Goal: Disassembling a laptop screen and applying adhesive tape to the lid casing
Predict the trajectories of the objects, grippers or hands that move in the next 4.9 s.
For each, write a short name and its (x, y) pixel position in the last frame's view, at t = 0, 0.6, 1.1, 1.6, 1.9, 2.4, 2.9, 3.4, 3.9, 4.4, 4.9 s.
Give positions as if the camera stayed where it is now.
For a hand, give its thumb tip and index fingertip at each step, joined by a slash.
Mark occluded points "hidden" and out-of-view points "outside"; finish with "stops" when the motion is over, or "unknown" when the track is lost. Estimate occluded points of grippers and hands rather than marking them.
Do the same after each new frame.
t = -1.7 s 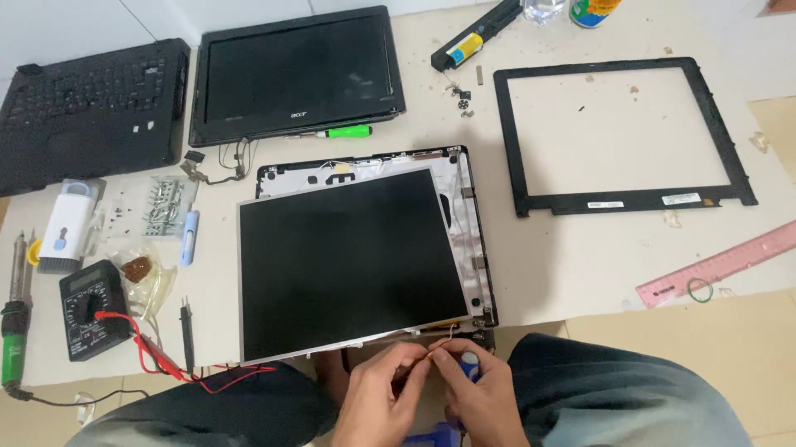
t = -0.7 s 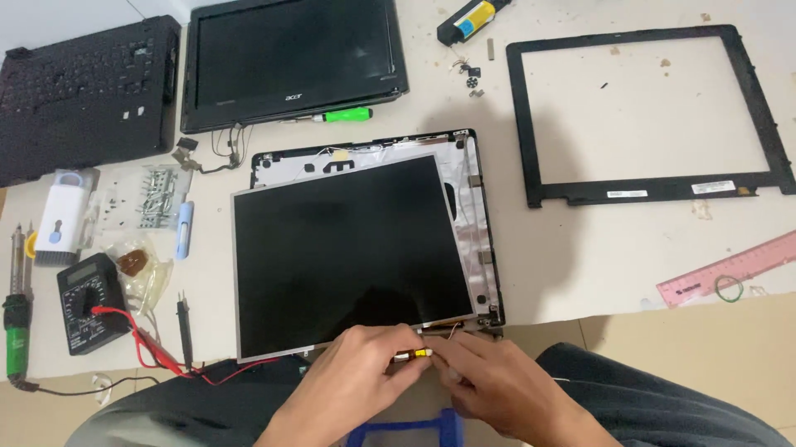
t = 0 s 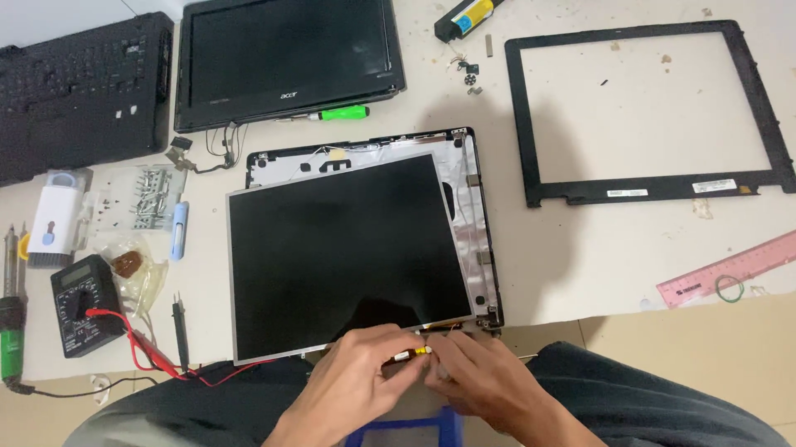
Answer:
narrow inverter board with yellow end: (403, 355) (409, 354) (406, 355) (403, 356) (401, 357) (402, 365) (440, 334) (499, 314) (242, 151) (201, 67) (202, 73)
blue-handled screwdriver: hidden hidden hidden hidden hidden (458, 378) (515, 374) (591, 317) (551, 282) (517, 253) (505, 297)
left hand: (427, 359)/(427, 355) (425, 358)/(423, 355) (401, 343)/(414, 324) (414, 361)/(426, 352) (419, 359)/(423, 357) (427, 366)/(430, 365) (447, 347)/(465, 315) (453, 339)/(463, 330) (236, 200)/(243, 191) (199, 84)/(201, 87) (270, 338)/(236, 288)

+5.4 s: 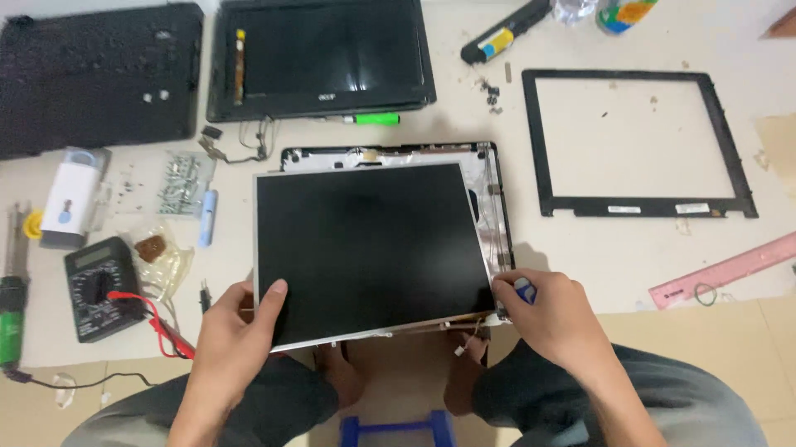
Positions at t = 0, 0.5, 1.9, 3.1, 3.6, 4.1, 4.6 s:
silver-edged LCD panel: (371, 255) (384, 246) (355, 56) (348, 57) stops
blue-handled screwdriver: (526, 293) (552, 325) (467, 75) (565, 311) (567, 256) (580, 229) (578, 164)
long metal hinge bracket: (495, 223) (495, 223) (495, 223) (495, 223) (506, 239) (548, 178) (560, 141)
left hand: (277, 284)/(277, 297) (257, 263)/(281, 270) (286, 79)/(263, 78) (513, 321)/(507, 316) (526, 313)/(526, 306) (519, 312)/(527, 279) (435, 313)/(438, 301)
right hand: (497, 284)/(492, 289) (510, 275)/(505, 293) (441, 75)/(454, 87) (529, 302)/(516, 309) (533, 249)/(523, 268) (554, 215)/(547, 225) (575, 166)/(580, 177)

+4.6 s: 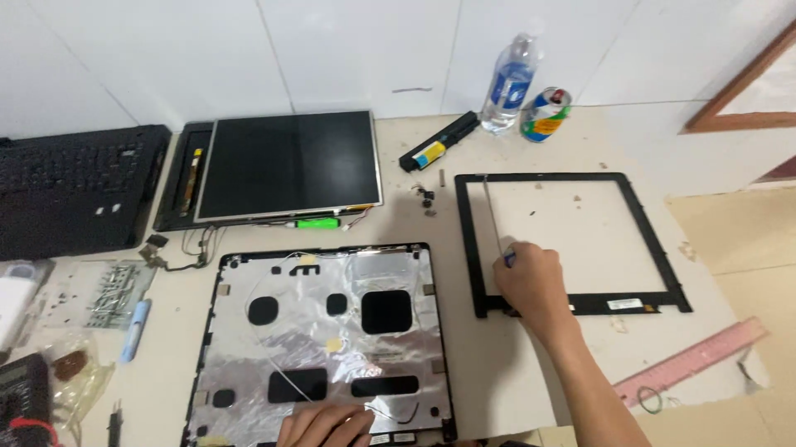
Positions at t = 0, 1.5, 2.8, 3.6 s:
blue-handled screwdriver: (510, 260) hidden (555, 376) (547, 342)
left hand: (367, 427)/(371, 413) (395, 446)/(400, 425) (431, 441)/(433, 408) (405, 323)/(405, 298)
right hand: (507, 263)/(514, 272) (513, 312)/(508, 324) (573, 327)/(563, 319) (602, 313)/(583, 314)

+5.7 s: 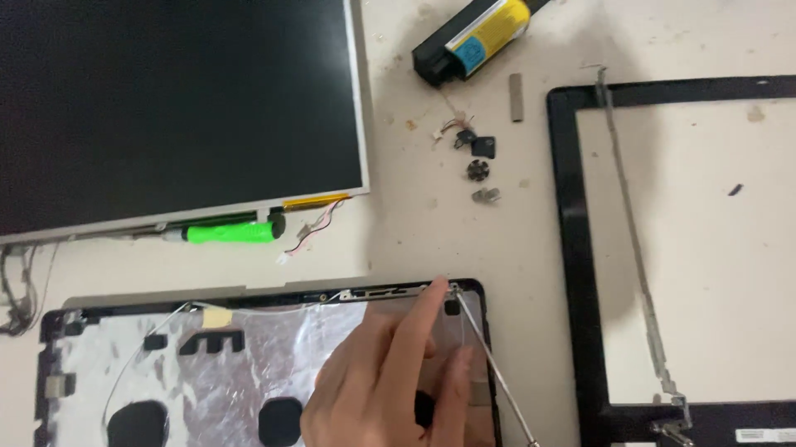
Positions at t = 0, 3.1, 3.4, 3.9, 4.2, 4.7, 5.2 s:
blue-handled screwdriver: (522, 426) (614, 280) (593, 307) (754, 384) (629, 356) (581, 335) (577, 415)
left hand: (459, 340)/(442, 285) (461, 436)/(431, 329) outside outside outside outside outside
right hand: (724, 434)/(719, 405) (613, 332)/(624, 300) (589, 421)/(639, 401) outside outside outside/(606, 435) outside

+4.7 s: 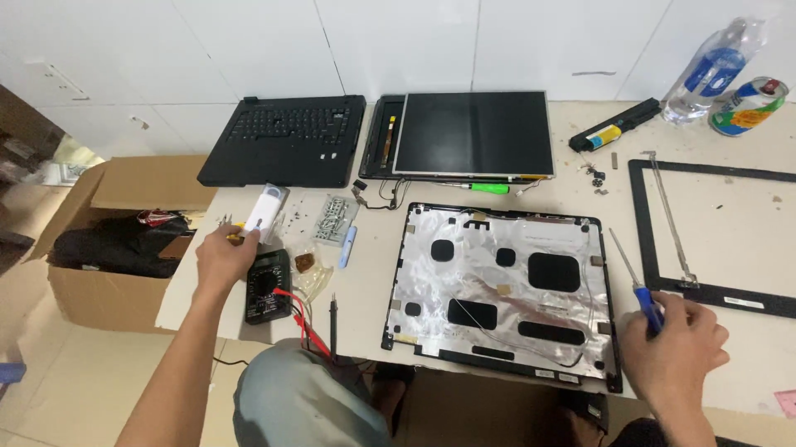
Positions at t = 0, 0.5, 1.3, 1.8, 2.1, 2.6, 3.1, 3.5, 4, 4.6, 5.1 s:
white cleaning brush: (262, 214) (256, 204) (563, 217) (523, 240) (535, 289) (564, 280) (536, 318) (426, 332) (427, 278) (414, 258) (401, 326)
left hand: (255, 232)/(242, 231) (245, 215)/(236, 222) (455, 298)/(453, 266) (458, 290)/(446, 253) (461, 290)/(450, 255) (471, 306)/(449, 254) (470, 302)/(450, 257) (426, 252)/(437, 243) (409, 241)/(419, 230) (391, 250)/(406, 246) (396, 248)/(407, 245)
right hand: (642, 322)/(653, 299) (621, 289)/(624, 268) (561, 229)/(576, 208) (521, 258)/(521, 224) (548, 294)/(532, 277) (583, 297)/(565, 261) (528, 333)/(543, 302) (418, 351)/(415, 336) (422, 292)/(424, 268) (417, 272)/(404, 247) (413, 345)/(392, 315)

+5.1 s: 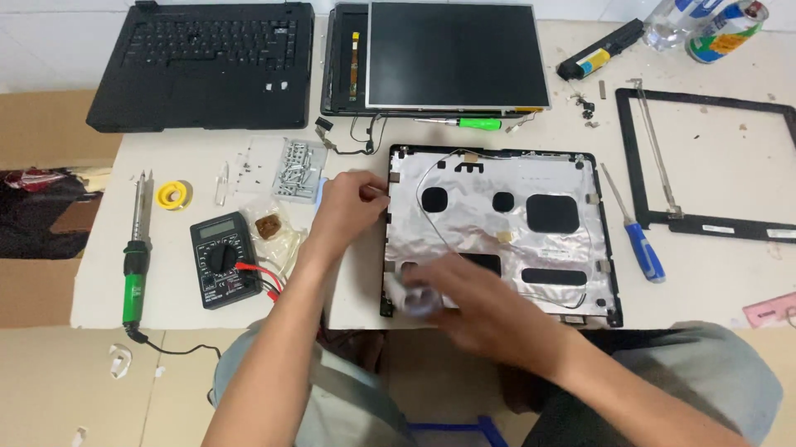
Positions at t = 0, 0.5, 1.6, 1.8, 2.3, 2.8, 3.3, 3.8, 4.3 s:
white cleaning brush: (413, 296) (452, 314) (413, 165) (414, 136) (408, 139) (415, 154) (417, 194) (419, 259) (425, 263)
right hand: (427, 314)/(404, 285) (454, 333)/(446, 303) (402, 167)/(421, 155) (406, 146)/(419, 125) (401, 152)/(404, 128) (407, 159)/(418, 138) (418, 203)/(419, 188) (426, 271)/(410, 258) (433, 280)/(424, 256)

